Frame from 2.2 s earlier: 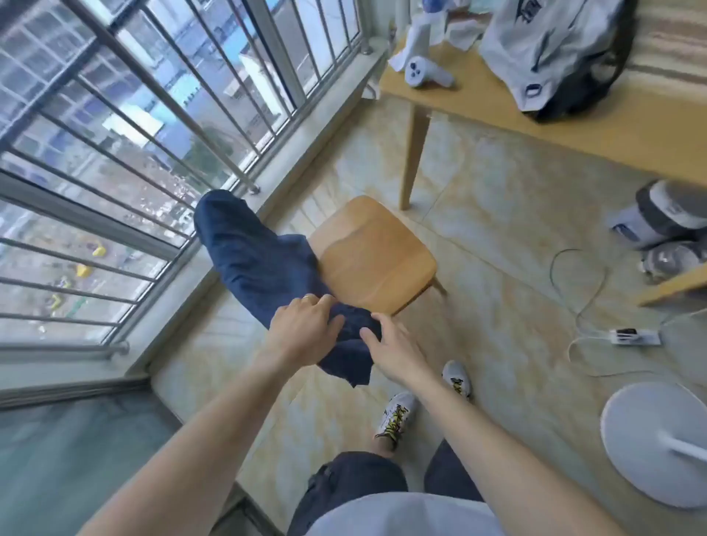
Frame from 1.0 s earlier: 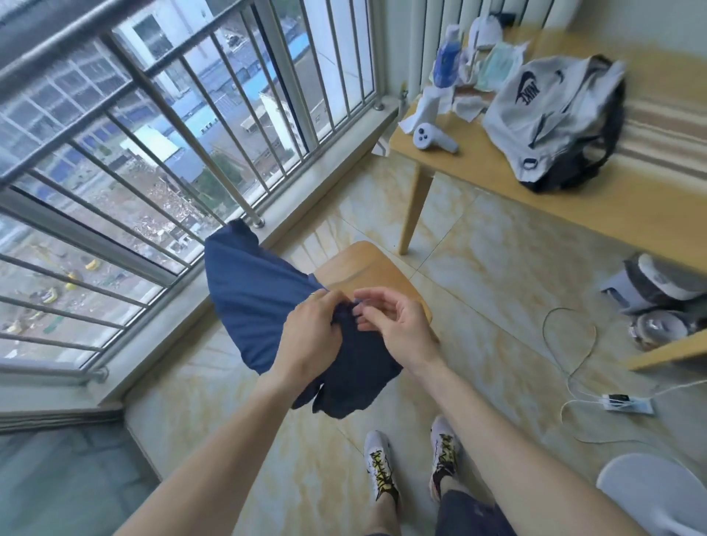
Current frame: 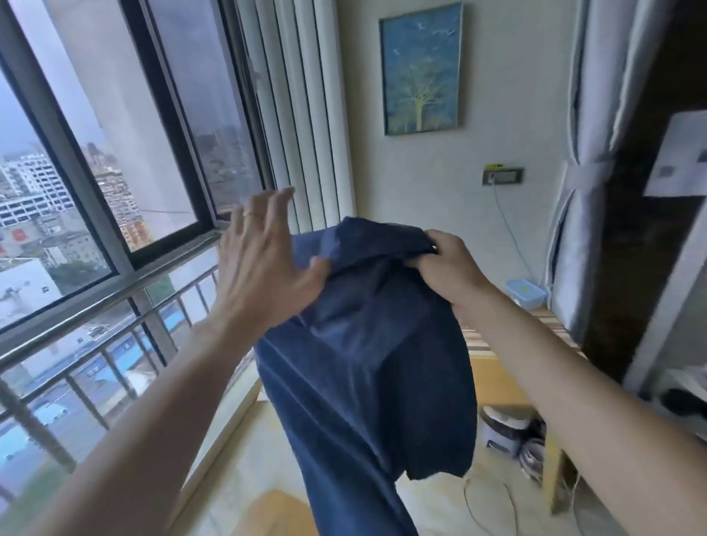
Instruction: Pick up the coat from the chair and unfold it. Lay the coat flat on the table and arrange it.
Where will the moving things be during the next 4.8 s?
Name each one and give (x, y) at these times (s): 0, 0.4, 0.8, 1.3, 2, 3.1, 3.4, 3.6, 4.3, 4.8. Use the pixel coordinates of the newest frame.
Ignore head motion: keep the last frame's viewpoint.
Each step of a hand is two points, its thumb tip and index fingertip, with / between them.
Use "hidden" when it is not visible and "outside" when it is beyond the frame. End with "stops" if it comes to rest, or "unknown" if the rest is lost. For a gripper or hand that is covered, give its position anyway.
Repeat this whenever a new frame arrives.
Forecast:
navy blue hooded jacket: (370, 359) (450, 337) (489, 329) (486, 318) (492, 335) (517, 338) (499, 318) (489, 284) (458, 296) (453, 333)
left hand: (325, 258)/(287, 188) (412, 241)/(402, 241) (384, 247)/(380, 238) (357, 198)/(366, 183) (358, 278)/(360, 237) (433, 227)/(434, 250) (439, 228)/(420, 245) unknown
right hand: (406, 261)/(397, 250) (440, 309)/(450, 234) (571, 214)/(563, 212) (545, 279)/(531, 258) (572, 182)/(572, 172) (593, 232)/(574, 221) (550, 259)/(558, 255) (542, 266)/(546, 264) (498, 263)/(491, 260) (474, 292)/(479, 290)

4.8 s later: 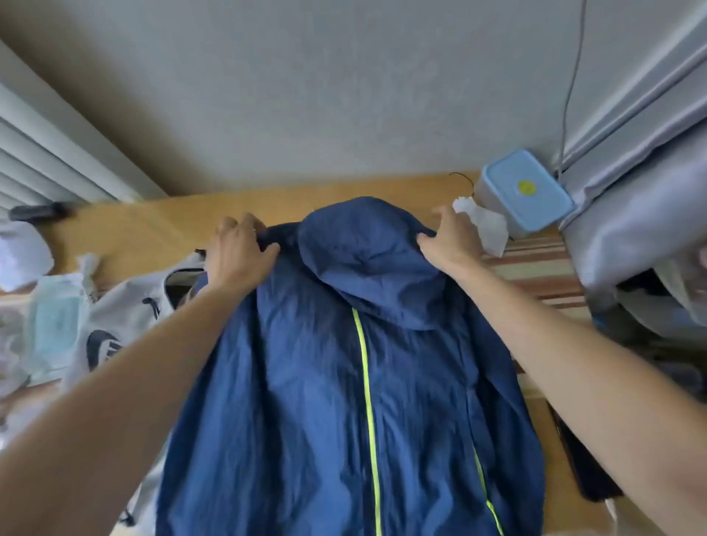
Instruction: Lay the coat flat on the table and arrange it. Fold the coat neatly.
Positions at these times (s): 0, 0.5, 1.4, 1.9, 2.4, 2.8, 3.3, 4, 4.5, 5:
navy blue hooded jacket: (359, 387) (359, 368) (361, 387) (367, 412) (362, 340) (371, 352) (361, 403) (348, 429) (335, 449) (359, 426)
left hand: (276, 245)/(261, 231) (321, 237)/(330, 240) (306, 437)/(299, 396) (278, 419)/(255, 391) (275, 276)/(249, 269) (261, 287)/(261, 254) (328, 367)/(324, 338) (162, 433)/(154, 444) (91, 414)/(102, 426) (218, 303)/(234, 285)
right hand: (419, 235)/(432, 217) (388, 232)/(391, 228) (416, 437)/(418, 390) (449, 430)/(460, 396) (385, 163)/(391, 161) (398, 355)/(397, 361) (357, 347)/(353, 309) (209, 460)/(230, 415) (179, 425)/(179, 433) (415, 338)/(422, 314)

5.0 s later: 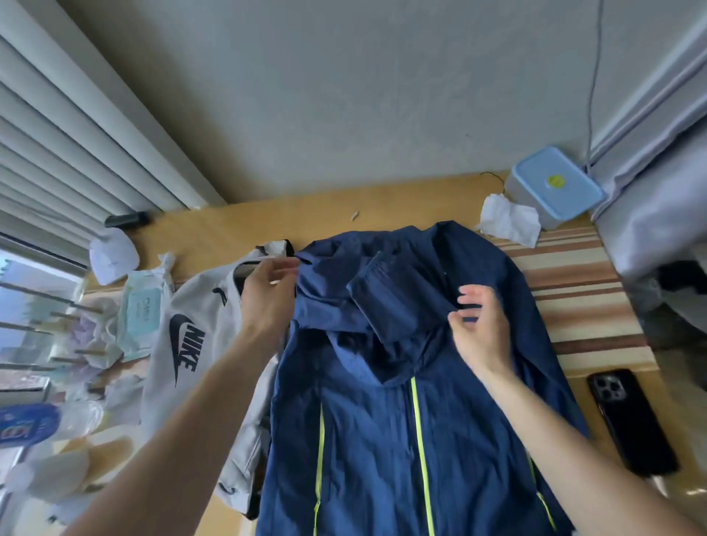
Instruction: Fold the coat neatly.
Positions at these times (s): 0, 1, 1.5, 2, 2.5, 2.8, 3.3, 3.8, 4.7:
navy blue hooded jacket: (409, 387) (417, 367) (420, 378) (427, 376) (411, 374) (406, 368) (405, 363) (396, 371) (390, 407)
left hand: (288, 278)/(300, 265) (282, 298)/(283, 251) (430, 361)/(444, 325) (431, 365)/(435, 334) (314, 276)/(319, 285) (318, 282)/(304, 291) (279, 282)/(288, 277) (276, 279)/(278, 266) (297, 511)/(301, 466)
right hand: (456, 314)/(461, 292) (493, 286)/(518, 278) (541, 393)/(581, 378) (667, 287)/(666, 259) (414, 358)/(409, 364) (464, 324)/(450, 292) (499, 276)/(483, 265) (438, 297)/(439, 277) (502, 514)/(505, 475)

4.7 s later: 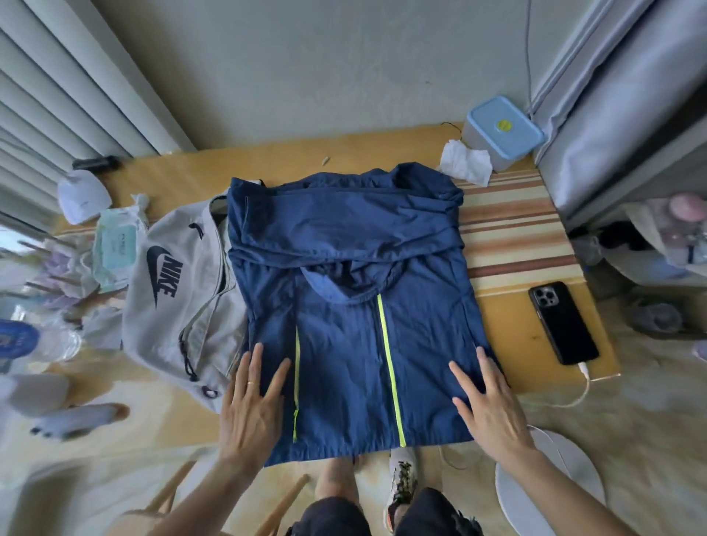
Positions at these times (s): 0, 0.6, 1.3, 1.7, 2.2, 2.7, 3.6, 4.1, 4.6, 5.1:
navy blue hooded jacket: (359, 315) (374, 331) (385, 327) (368, 253) (364, 253) (362, 250) (434, 238) (428, 252) (427, 213) (421, 220)
left hand: (276, 400)/(279, 367) (267, 468)/(283, 437) (226, 390)/(239, 378) (234, 206)/(237, 198) (259, 253)/(252, 259) (271, 265)/(250, 267) (405, 254)/(405, 230) (389, 293)/(408, 272) (395, 201)/(384, 229) (389, 218)/(374, 218)
right hand: (456, 395)/(459, 369) (499, 411)/(483, 401) (555, 318)/(554, 309) (480, 179)/(483, 179) (383, 233)/(373, 222) (344, 257)/(350, 237) (448, 243)/(447, 222) (435, 257)/(428, 232) (445, 222)/(456, 198) (420, 226)/(419, 223)

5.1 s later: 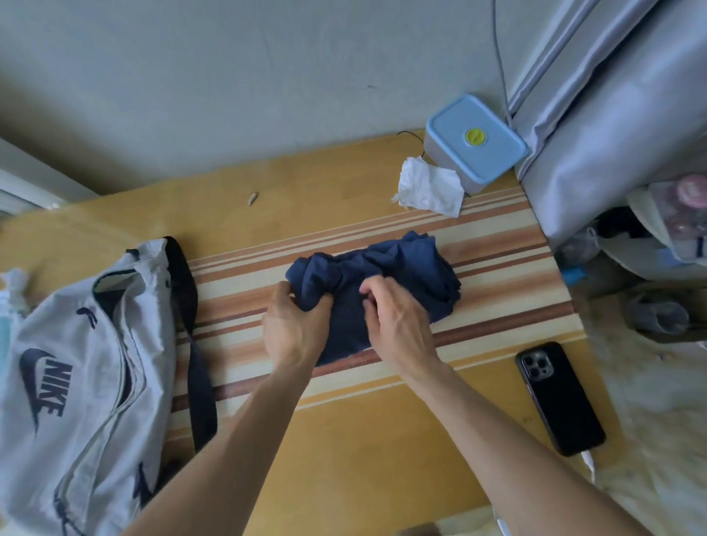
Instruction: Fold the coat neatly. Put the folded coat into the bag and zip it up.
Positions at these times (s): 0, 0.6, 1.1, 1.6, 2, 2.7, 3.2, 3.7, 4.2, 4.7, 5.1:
navy blue hooded jacket: (370, 293) (396, 290) (395, 284) (403, 341) (361, 431) (127, 379) (130, 380) (81, 362) hidden hidden hidden
light grey Nike bag: (86, 392) (86, 392) (86, 392) (86, 392) (86, 392) (86, 392) (97, 400) (45, 414) (85, 397) (74, 409) (71, 409)
left hand: (326, 296)/(307, 295) (398, 309)/(401, 272) (401, 303)/(396, 262) (393, 350)/(368, 322) (361, 416)/(335, 394) (63, 457)/(49, 445) (30, 473)/(67, 447) outside outside (26, 532)/(6, 528) outside
right hand: (370, 300)/(368, 295) (417, 274)/(425, 250) (402, 289)/(398, 262) (417, 350)/(412, 317) (379, 424)/(372, 376) (128, 370)/(157, 319) (133, 372)/(147, 326) (81, 357)/(121, 317) (47, 443)/(66, 386) (36, 460)/(57, 456) outside

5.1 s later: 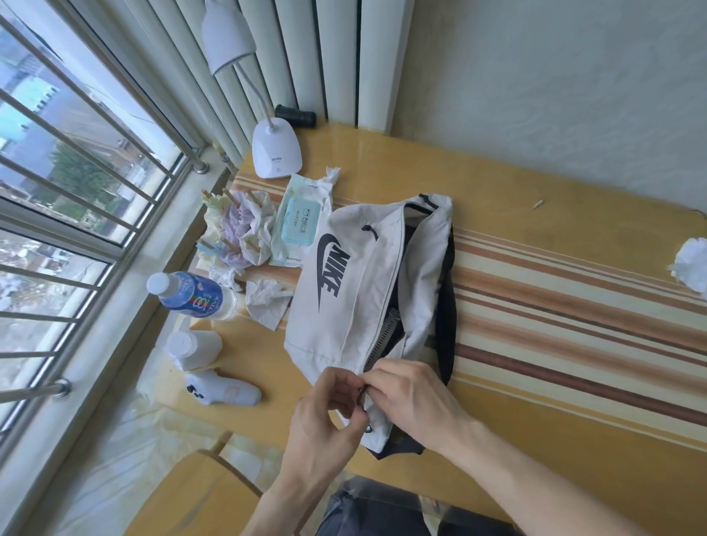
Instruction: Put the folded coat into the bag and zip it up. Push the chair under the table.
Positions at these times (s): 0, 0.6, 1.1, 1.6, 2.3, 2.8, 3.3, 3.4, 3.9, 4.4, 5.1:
wooden spindle-back chair: (199, 497) (199, 497) (199, 497) (199, 497) (199, 497) outside outside outside outside outside outside
left hand: (360, 410)/(362, 393) (353, 392)/(343, 399) (356, 392)/(343, 394) (351, 427)/(346, 405) outside outside outside outside outside outside outside
right hand: (373, 385)/(366, 386) (399, 278)/(396, 272) (432, 196)/(435, 195) (374, 413)/(378, 371) outside outside outside outside outside outside outside

